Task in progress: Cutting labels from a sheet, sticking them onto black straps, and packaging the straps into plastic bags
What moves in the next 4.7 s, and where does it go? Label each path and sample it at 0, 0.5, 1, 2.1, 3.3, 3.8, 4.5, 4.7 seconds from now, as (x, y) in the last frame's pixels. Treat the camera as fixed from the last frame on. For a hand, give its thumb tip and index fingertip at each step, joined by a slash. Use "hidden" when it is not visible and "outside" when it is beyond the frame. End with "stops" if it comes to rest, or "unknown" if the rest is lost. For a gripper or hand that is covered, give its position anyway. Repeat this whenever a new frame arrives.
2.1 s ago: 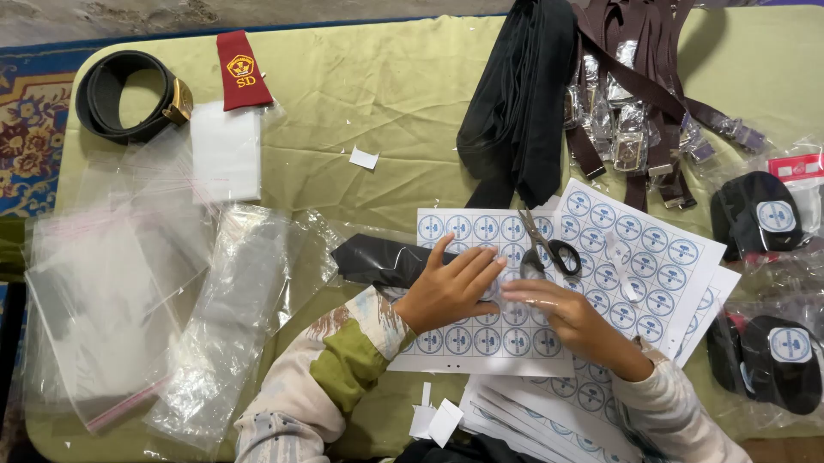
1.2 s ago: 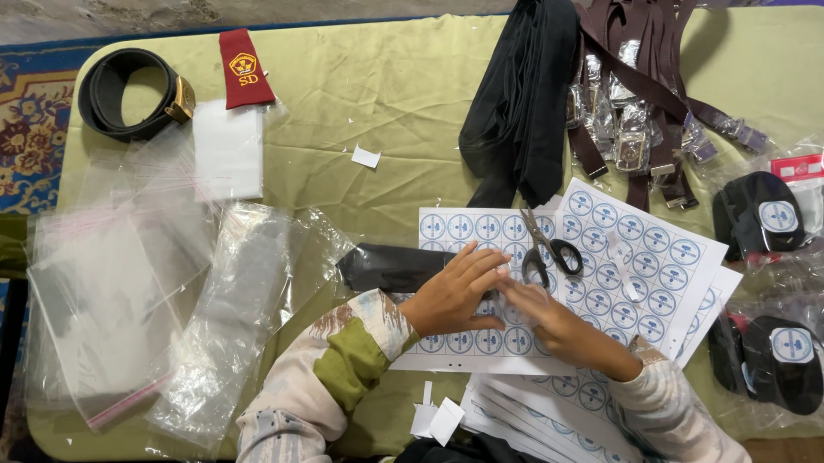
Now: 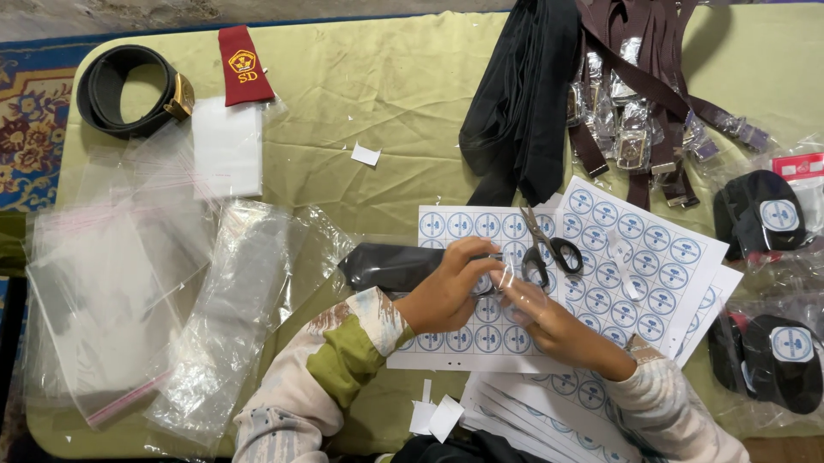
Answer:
black tie in labelled clear plastic bag: (417, 269) (418, 271) (431, 278) (418, 293) (409, 296) (463, 317) (483, 349) (488, 355)
left hand: (466, 288)/(503, 263) (456, 295)/(474, 251) (458, 295)/(473, 257) (463, 302)/(470, 272) (457, 301)/(463, 282) (464, 265)/(447, 252) (488, 263)/(482, 291) (499, 292)/(483, 300)
right hand: (515, 316)/(490, 274) (527, 301)/(498, 291) (538, 319)/(502, 300) (501, 327)/(491, 311) (516, 319)/(480, 326) (569, 320)/(568, 282) (546, 283)/(542, 249) (545, 278)/(539, 277)

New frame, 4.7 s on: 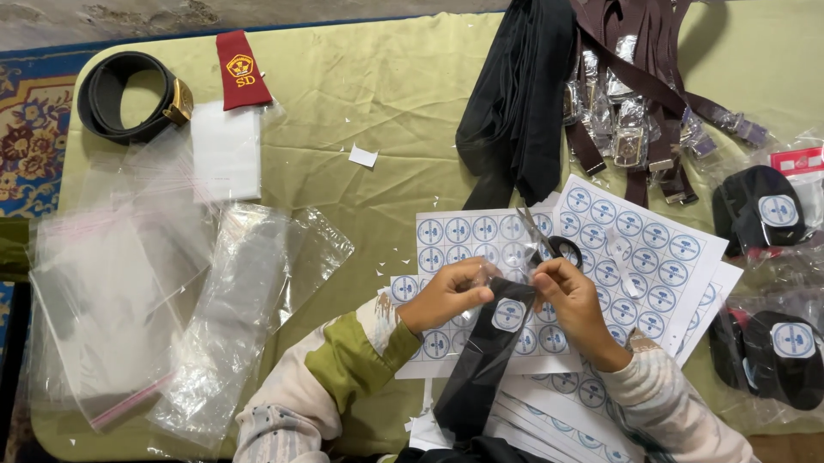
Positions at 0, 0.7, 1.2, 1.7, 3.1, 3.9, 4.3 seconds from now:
black tie in labelled clear plastic bag: (485, 354) (484, 363) (484, 357) (482, 345) (478, 336) (477, 338) (468, 361)
left hand: (496, 290)/(480, 299) (502, 321)/(480, 313) (500, 317)/(482, 306) (488, 299)/(489, 249) (484, 271)/(482, 270) (504, 310)/(502, 277) (500, 329)/(494, 257)
right hand: (542, 275)/(536, 275) (558, 266)/(554, 268) (551, 273)/(558, 249) (558, 281)/(585, 238) (553, 285)/(555, 282) (568, 285)/(540, 287) (529, 349)/(508, 274)

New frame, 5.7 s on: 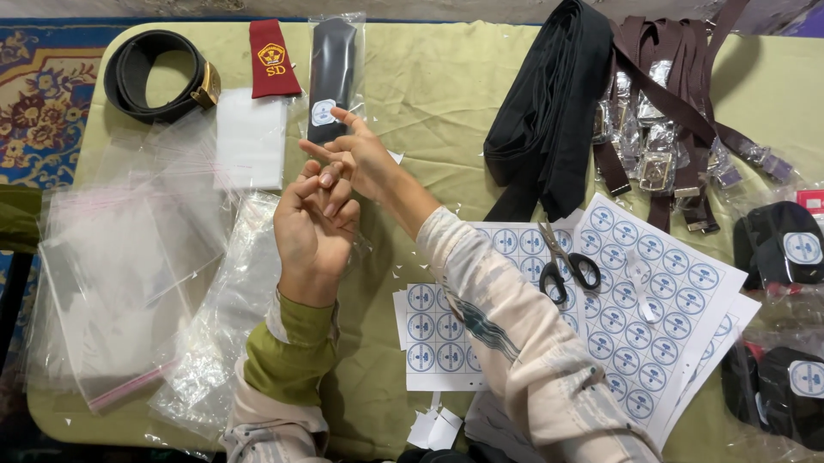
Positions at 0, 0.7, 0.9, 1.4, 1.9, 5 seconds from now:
black tie in labelled clear plastic bag: (332, 80) (333, 79) (335, 70) (333, 62) (334, 59) (335, 83)
bundle of black ties: (551, 113) (551, 113) (551, 113) (551, 113) (554, 111) (573, 109)
left hand: (318, 182)/(314, 167) (330, 156)/(328, 138) (344, 122)/(323, 79) (358, 106)/(347, 71) (376, 82)/(369, 49) (224, 277)/(279, 256)
right hand: (330, 149)/(334, 110) (380, 136)/(371, 124) (452, 160)/(433, 150) (553, 197)/(538, 188) (573, 192)/(572, 172) outside

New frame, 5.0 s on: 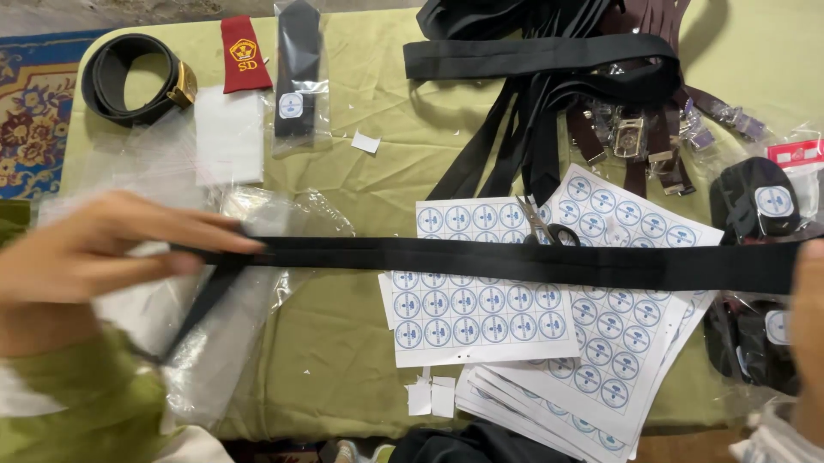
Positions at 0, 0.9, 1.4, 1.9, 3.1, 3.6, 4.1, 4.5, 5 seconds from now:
black tie: (502, 260) (547, 282) (504, 276) (502, 276) (484, 282) (445, 276) (459, 276) (481, 278) (507, 278)
left hand: (197, 266)/(250, 243) (342, 311)/(345, 306) (304, 284)/(297, 281) (258, 276)/(266, 264) (268, 276)/(252, 281) (229, 268)/(216, 248) (256, 275)/(245, 260) (350, 324)/(348, 294) (430, 319)/(435, 326)
right hand: (803, 275)/(803, 254) (777, 298)/(756, 301) (701, 290)/(688, 289) (665, 289)/(689, 263) (703, 283)/(685, 267) (672, 298)/(645, 266) (641, 308)/(627, 276) (597, 328)/(581, 298) (498, 347)/(485, 330)

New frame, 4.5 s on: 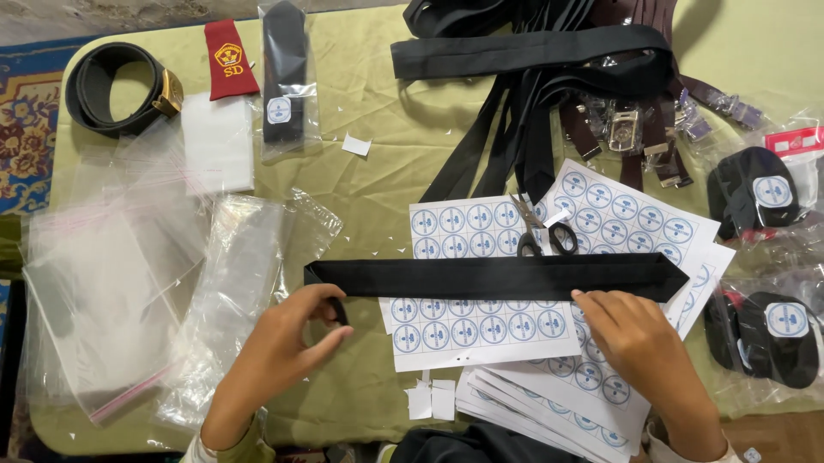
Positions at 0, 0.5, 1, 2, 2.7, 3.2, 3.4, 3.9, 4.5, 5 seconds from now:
black tie: (476, 278) (502, 278) (509, 278) (509, 276) (508, 275) (509, 277) (510, 276) (510, 276) (522, 275) (522, 274)
left hand: (346, 329)/(342, 300) (426, 321)/(431, 328) (474, 324)/(465, 319) (463, 324)/(464, 312) (464, 323)/(464, 312) (464, 324)/(464, 312) (464, 323)/(464, 311) (461, 330)/(463, 313) (399, 282)/(382, 269) (382, 263)/(377, 256)
right hand: (595, 323)/(578, 295) (495, 347)/(482, 330) (476, 332)/(461, 334) (478, 331)/(460, 331) (478, 329)/(458, 331) (476, 331)/(457, 331) (477, 331)/(457, 331) (478, 331)/(458, 330) (495, 301)/(488, 295) (502, 281)/(494, 277)

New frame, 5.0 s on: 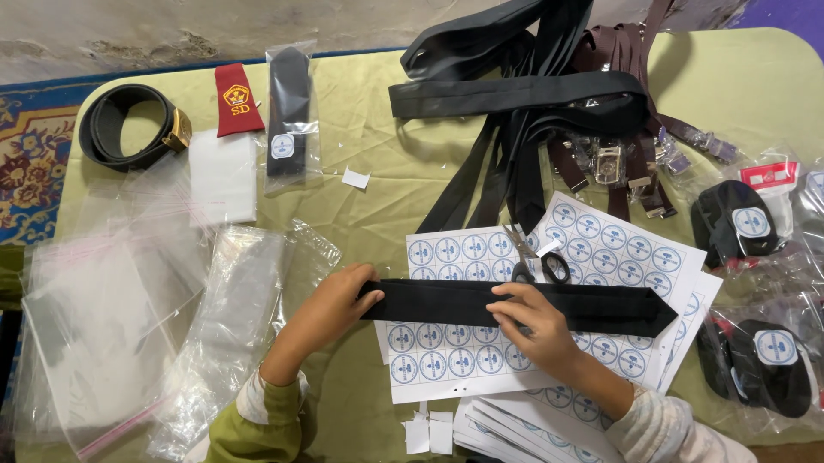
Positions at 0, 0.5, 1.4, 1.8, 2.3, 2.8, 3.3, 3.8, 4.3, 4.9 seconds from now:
black tie: (515, 304) (509, 302) (516, 324) (516, 327) (515, 337) (492, 333) (493, 328) (495, 333) (494, 302) (486, 304)
left hand: (379, 293)/(374, 286) (377, 295)/(386, 280) (427, 457)/(496, 397) (424, 452)/(497, 386) (449, 352)/(458, 341) (438, 335)/(449, 322) (446, 334)/(446, 318) (449, 359)/(435, 330) (414, 325)/(424, 324) (437, 336)/(459, 306)
right hand: (496, 310)/(488, 306) (491, 317)/(479, 306) (482, 421)/(469, 369) (483, 403)/(471, 382) (508, 378)/(506, 371) (540, 319)/(534, 292) (542, 299)/(532, 286) (543, 329)/(538, 294) (546, 309)/(549, 303) (526, 327)/(507, 300)

